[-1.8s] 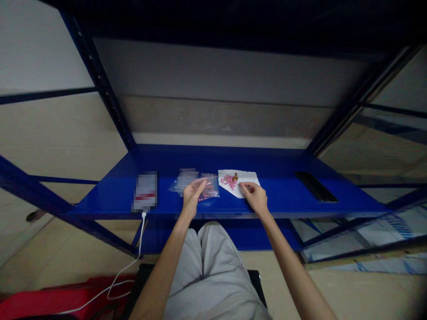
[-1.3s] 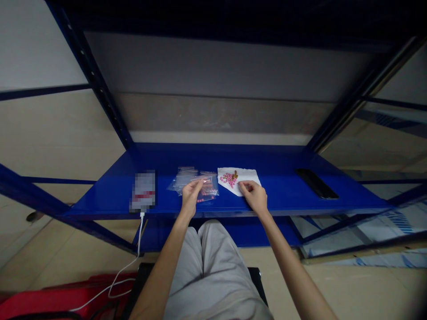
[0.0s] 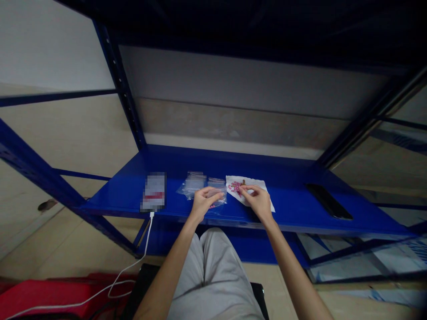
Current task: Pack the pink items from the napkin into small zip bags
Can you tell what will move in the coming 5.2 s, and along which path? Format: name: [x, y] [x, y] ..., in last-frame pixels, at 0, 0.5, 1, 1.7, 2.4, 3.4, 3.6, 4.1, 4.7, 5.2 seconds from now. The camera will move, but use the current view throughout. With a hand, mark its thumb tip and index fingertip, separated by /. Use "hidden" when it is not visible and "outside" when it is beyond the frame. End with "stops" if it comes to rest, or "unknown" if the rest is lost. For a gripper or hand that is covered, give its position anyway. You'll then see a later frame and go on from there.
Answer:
left hand: [223, 194]/[220, 191] [225, 196]/[224, 195] [225, 196]/[225, 195] [221, 194]/[223, 192] [213, 185]/[214, 187] [219, 189]/[216, 191] [220, 190]/[219, 191] [221, 192]/[220, 193] [222, 195]/[221, 193] [223, 197]/[223, 196]
right hand: [240, 188]/[240, 188] [224, 192]/[226, 193] [226, 188]/[227, 190] [223, 192]/[226, 192] [250, 190]/[248, 190] [250, 190]/[249, 185] [247, 186]/[243, 182] [245, 182]/[242, 181] [233, 183]/[233, 182] [224, 195]/[223, 192]

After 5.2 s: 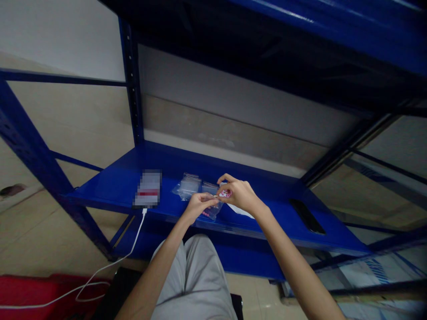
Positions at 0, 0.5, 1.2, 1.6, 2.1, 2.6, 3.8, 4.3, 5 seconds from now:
left hand: [218, 201]/[217, 200] [215, 195]/[216, 193] [213, 193]/[214, 193] [216, 197]/[215, 197] stops

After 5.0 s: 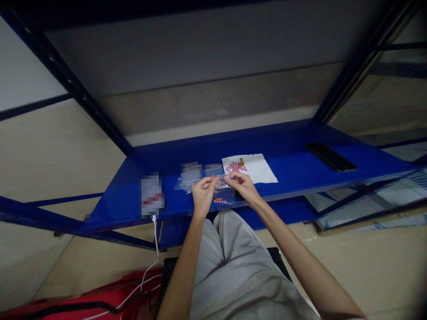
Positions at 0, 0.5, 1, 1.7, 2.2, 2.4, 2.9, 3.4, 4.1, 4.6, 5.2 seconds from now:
small clear zip bag with pink pills: [222, 190] [224, 191] [223, 192] [227, 191] [226, 189] [228, 188] [228, 191] [223, 191] [218, 189] [212, 173] [214, 176]
left hand: [218, 179]/[218, 180] [221, 181]/[221, 180] [220, 180]/[220, 180] [221, 180]/[220, 180] [217, 178]/[216, 178] [220, 180]/[218, 178] [221, 181]/[219, 183] [219, 179]/[219, 181] [213, 177]/[214, 174] [196, 178]/[195, 173] [212, 181]/[213, 170]
right hand: [225, 179]/[225, 180] [225, 179]/[223, 180] [224, 179]/[222, 179] [225, 178]/[224, 179] [229, 175]/[226, 177] [229, 175]/[229, 178] [229, 177]/[224, 179] [228, 176]/[226, 180] [222, 183]/[221, 175] [214, 166]/[218, 160] [235, 171]/[233, 172]

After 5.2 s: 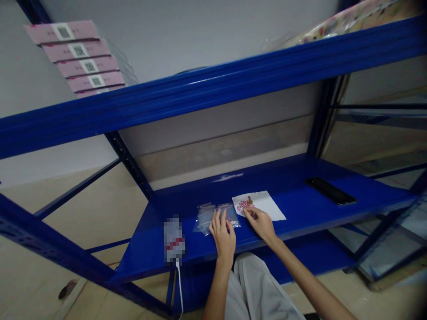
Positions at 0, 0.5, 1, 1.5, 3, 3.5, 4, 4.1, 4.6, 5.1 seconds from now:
small clear zip bag: hidden [207, 216] [208, 216] [208, 220] [254, 267] [265, 274] [268, 252] [264, 255] [260, 263] [260, 276]
left hand: [227, 222]/[227, 211] [230, 221]/[229, 210] [205, 223]/[205, 219] [210, 222]/[206, 219] [244, 285]/[247, 298] [271, 278]/[273, 301] [261, 263]/[267, 263] [258, 261]/[264, 264] [262, 269]/[270, 281] [261, 287]/[271, 293]
right hand: [246, 210]/[244, 212] [242, 217]/[239, 220] [247, 212]/[243, 216] [252, 226]/[246, 229] [268, 266]/[256, 249] [285, 303]/[274, 272] [272, 273]/[269, 266] [269, 268]/[264, 265] [270, 290]/[262, 273] [271, 296]/[263, 285]

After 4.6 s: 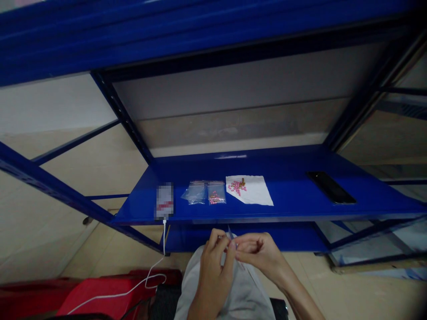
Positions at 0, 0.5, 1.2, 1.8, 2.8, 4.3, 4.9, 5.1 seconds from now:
small clear zip bag: [231, 238] [226, 247] [221, 276] [220, 262] [210, 232] [223, 197] [205, 198] [206, 198]
left hand: [232, 243]/[237, 253] [225, 257]/[233, 263] [216, 273]/[222, 284] [214, 262]/[216, 279] [213, 234]/[210, 218] [227, 199]/[224, 187] [207, 194]/[202, 186] [209, 194]/[204, 185]
right hand: [234, 260]/[231, 245] [231, 266]/[228, 255] [237, 271]/[227, 254] [230, 259]/[229, 261] [237, 207]/[234, 203] [229, 192]/[226, 190] [218, 201]/[217, 193] [219, 199]/[215, 193]

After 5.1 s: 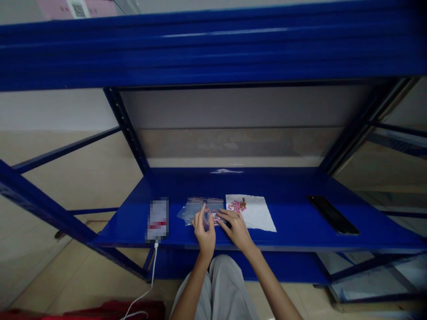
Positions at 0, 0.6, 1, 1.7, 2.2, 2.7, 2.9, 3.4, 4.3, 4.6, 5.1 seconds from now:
small clear zip bag: [206, 220] [214, 219] [218, 218] [202, 223] [211, 218] [206, 213] [196, 212] [209, 215] [201, 212] [201, 214] [214, 216]
left hand: [210, 216]/[204, 204] [219, 217]/[214, 206] [222, 219]/[219, 207] [199, 214]/[203, 207] [217, 217]/[216, 208] [211, 209]/[212, 203] [201, 208]/[204, 202] [217, 214]/[217, 205] [205, 210]/[207, 203] [207, 209]/[208, 207] [222, 217]/[222, 210]
right hand: [219, 221]/[215, 214] [248, 208]/[248, 208] [230, 214]/[227, 211] [248, 212]/[248, 210] [246, 208]/[245, 208] [246, 209]/[247, 209] [246, 209]/[247, 209] [233, 213]/[231, 211] [246, 204]/[244, 201] [246, 214]/[245, 211] [236, 210]/[235, 208]

